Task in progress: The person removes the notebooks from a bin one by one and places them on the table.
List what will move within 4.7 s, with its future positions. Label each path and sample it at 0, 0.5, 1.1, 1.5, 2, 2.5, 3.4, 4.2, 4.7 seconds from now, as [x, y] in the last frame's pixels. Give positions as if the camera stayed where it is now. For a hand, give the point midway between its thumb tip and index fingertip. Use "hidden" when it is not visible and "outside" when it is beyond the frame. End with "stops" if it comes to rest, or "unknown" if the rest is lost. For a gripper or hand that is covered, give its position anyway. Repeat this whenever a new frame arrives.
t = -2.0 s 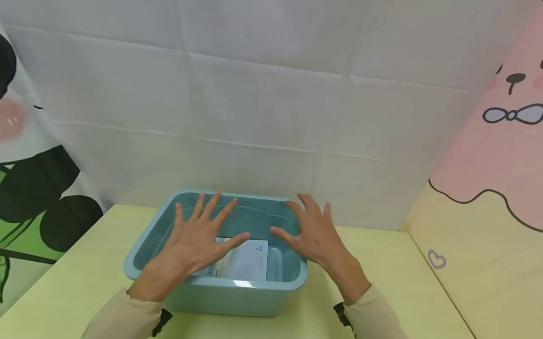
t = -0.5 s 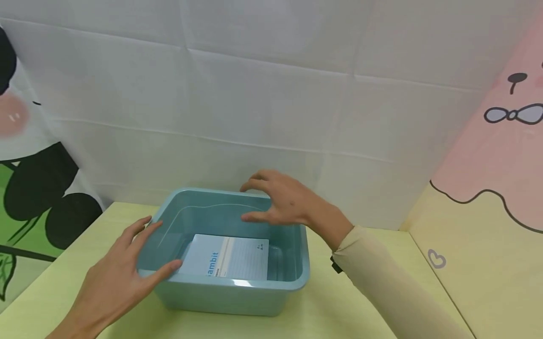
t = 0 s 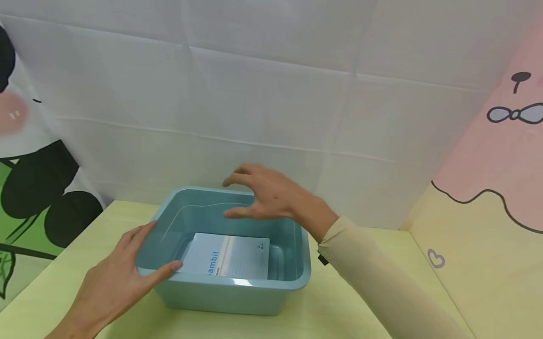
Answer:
light blue Gambit notebook: [227, 259] [227, 259] [227, 259] [227, 259] [227, 259] [227, 259] [225, 254] [227, 251] [226, 242]
left hand: [161, 240] [161, 231] stops
right hand: [218, 202] [198, 197] [184, 207] [184, 222] [182, 236] [185, 253] [191, 257] [187, 260] [182, 249]

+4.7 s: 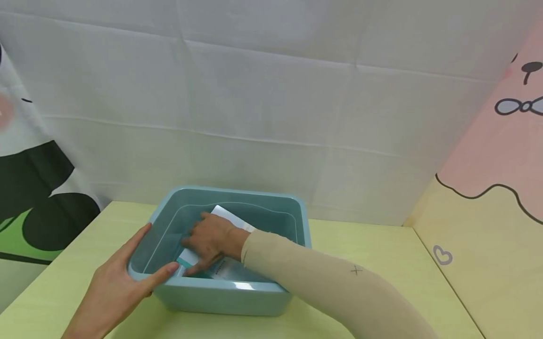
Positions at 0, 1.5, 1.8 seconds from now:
light blue Gambit notebook: [227, 251] [253, 191] [267, 187]
right hand: [178, 259] [228, 149] [246, 144]

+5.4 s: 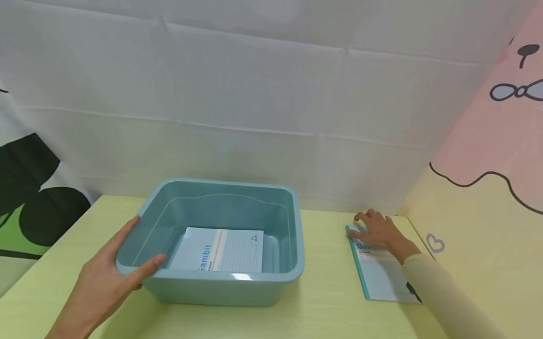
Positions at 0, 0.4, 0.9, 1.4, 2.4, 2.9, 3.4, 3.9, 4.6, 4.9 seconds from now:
right hand: [342, 226] [334, 215] [307, 195] [275, 185] [221, 177] [199, 180] [182, 186] [172, 204] [172, 233] [174, 246]

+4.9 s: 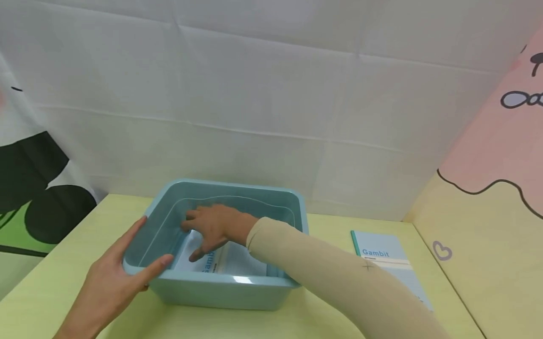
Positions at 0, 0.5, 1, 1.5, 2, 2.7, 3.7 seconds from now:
light blue Gambit notebook: [224, 256] [224, 256] [224, 258] [225, 257] [224, 247] [237, 212] [285, 187]
right hand: [179, 247] [184, 264] [186, 264] [182, 267] [174, 252] [198, 178] [264, 144]

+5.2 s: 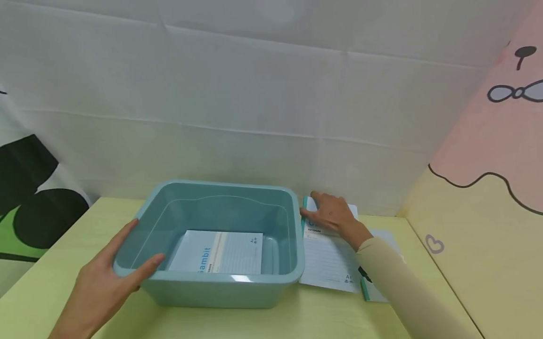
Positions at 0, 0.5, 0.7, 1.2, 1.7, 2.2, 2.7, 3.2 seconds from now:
light blue Gambit notebook: [329, 245] [321, 255] [320, 257] [319, 262] stops
right hand: [298, 203] [289, 219] [289, 221] [294, 216] [291, 189] [263, 177] [232, 175] [209, 176]

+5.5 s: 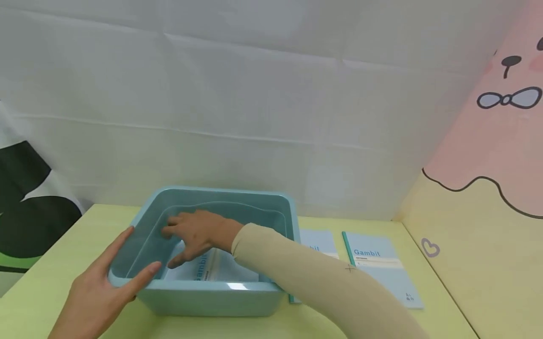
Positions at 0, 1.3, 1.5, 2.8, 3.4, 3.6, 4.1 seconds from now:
light blue Gambit notebook: [214, 264] [214, 266] [213, 264] [213, 244] [215, 221] [222, 211] [235, 195]
right hand: [160, 252] [169, 273] [166, 276] [158, 241] [174, 185] [186, 173] [206, 147]

